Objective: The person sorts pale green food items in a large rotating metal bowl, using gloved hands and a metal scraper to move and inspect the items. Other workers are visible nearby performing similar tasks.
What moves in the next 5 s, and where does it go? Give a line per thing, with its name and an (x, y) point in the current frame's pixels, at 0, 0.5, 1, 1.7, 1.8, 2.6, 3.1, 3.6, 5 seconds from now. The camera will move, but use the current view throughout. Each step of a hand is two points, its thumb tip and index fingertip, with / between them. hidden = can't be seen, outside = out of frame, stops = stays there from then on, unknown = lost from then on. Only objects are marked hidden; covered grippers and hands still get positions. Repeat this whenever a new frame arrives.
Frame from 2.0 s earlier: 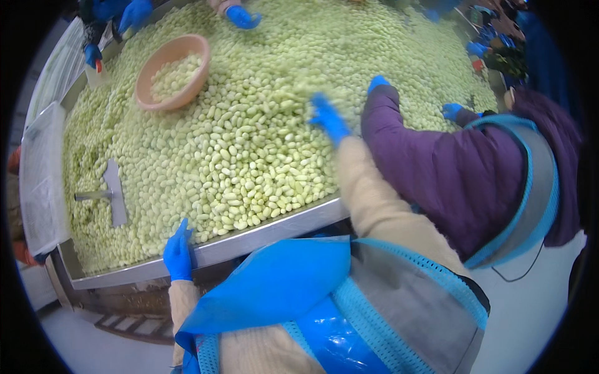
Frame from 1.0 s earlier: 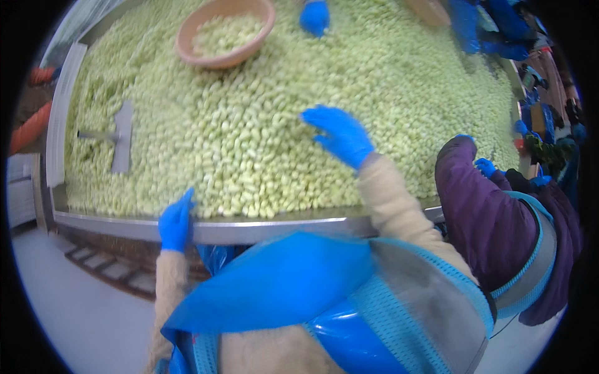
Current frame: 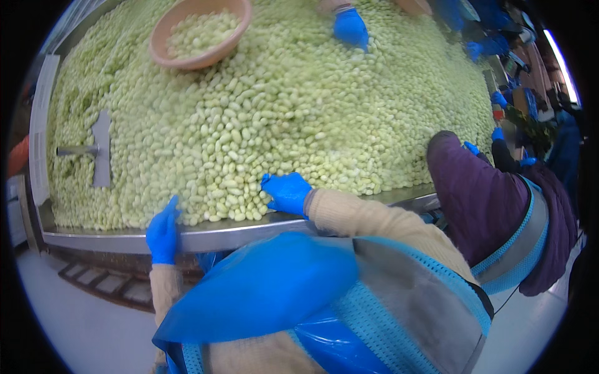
right hand: (266, 207)/(266, 191) (337, 64)/(326, 52) (337, 66)/(343, 48) (337, 69)/(345, 45) (307, 91)/(311, 70) (239, 182)/(222, 161) (250, 161)/(230, 157) (276, 171)/(272, 164) (232, 77)/(234, 71)

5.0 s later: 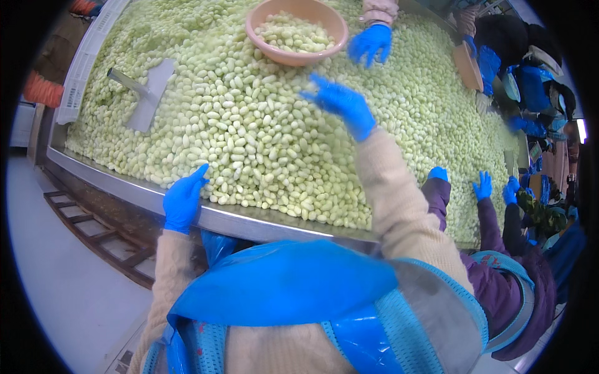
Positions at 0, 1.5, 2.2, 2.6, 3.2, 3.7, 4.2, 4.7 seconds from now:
right hand: (315, 85)/(312, 79) (301, 64)/(294, 47) (294, 102)/(293, 97) (310, 29)/(308, 18) (360, 146)/(360, 127) (324, 132)/(323, 109) (393, 86)/(415, 68) (372, 90)/(392, 70)

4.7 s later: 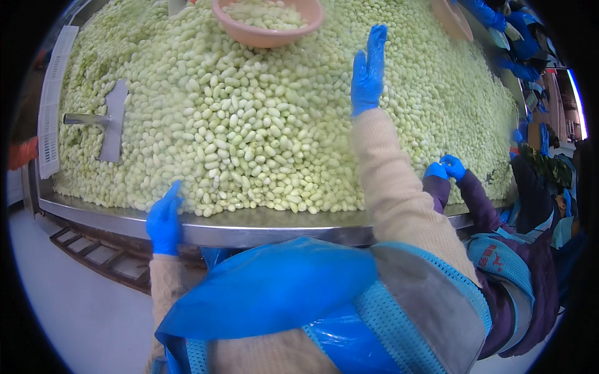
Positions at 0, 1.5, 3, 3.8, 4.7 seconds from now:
right hand: (347, 59)/(368, 34) (316, 138)/(323, 121) (275, 123)/(271, 97) (361, 142)/(353, 127) (382, 175)/(373, 162)

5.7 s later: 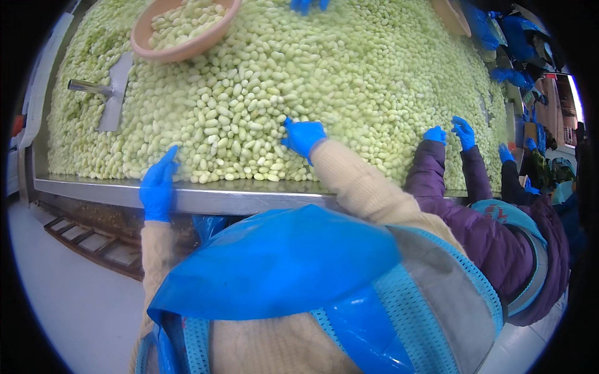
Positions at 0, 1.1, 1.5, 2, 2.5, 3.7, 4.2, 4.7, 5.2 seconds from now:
right hand: (282, 140)/(285, 123) (290, 120)/(277, 105) (372, 110)/(371, 102) (353, 85)/(359, 74) (265, 6)/outside (290, 43)/(291, 27) (342, 58)/(342, 38) (269, 111)/(263, 97) (359, 118)/(350, 99)

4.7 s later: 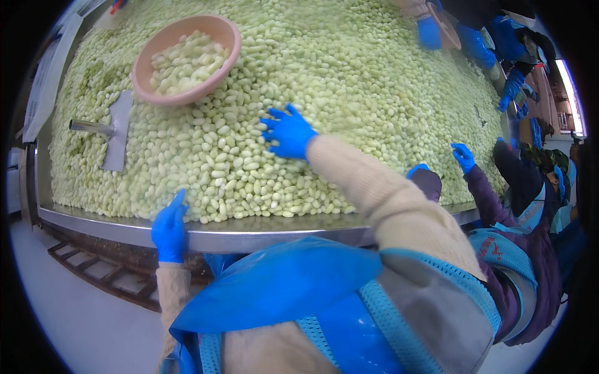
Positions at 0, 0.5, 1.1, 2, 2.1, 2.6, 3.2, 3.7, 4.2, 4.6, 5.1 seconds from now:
metal scraper with tube handle: (114, 131) (114, 131) (114, 131) (114, 131) (114, 131) (114, 131) (116, 131) (203, 144) (292, 155) (306, 117) (274, 133)
pink plastic basin: (185, 60) (185, 60) (185, 60) (184, 38) stops
left hand: (179, 209)/(179, 194) (181, 208)/(182, 193) (173, 157)/(161, 126) (179, 72)/(183, 51) (172, 75)/(178, 48) (112, 153)/(100, 133) (89, 107)/(93, 102) (179, 104)/(193, 108) (317, 142)/(318, 144) (329, 118)/(334, 110) (281, 108)/(286, 104)
right hand: (271, 147)/(264, 133) (359, 148)/(349, 129) (252, 193)/(238, 177) (377, 124)/(390, 106) (362, 140)/(378, 120) (379, 160)/(388, 140) (342, 198)/(337, 178) (337, 209)/(332, 192) (337, 210)/(332, 192) (336, 211)/(330, 193) (343, 205)/(334, 191)

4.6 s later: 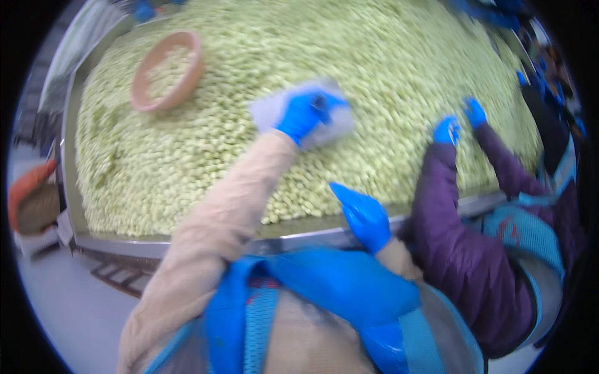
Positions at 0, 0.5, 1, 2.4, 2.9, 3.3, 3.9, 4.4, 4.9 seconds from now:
metal scraper with tube handle: (301, 116) (265, 141) (52, 198) (125, 108) (82, 80) (101, 114) (87, 166) (61, 190) (48, 202)
left hand: (327, 112)/(333, 103) (272, 113)/(278, 107) (27, 168)/(35, 156) (126, 65)/(133, 66) (79, 58)/(84, 60) (95, 77)/(98, 84) (85, 134)/(88, 137) (60, 165)/(65, 164) (38, 188)/(39, 181)
right hand: (347, 208)/(338, 191) (355, 202)/(345, 187) (366, 190)/(359, 177) (301, 216)/(298, 198) (303, 224)/(299, 204) (300, 220)/(298, 201) (303, 213)/(304, 196) (310, 213)/(308, 195) (310, 209)/(310, 192)

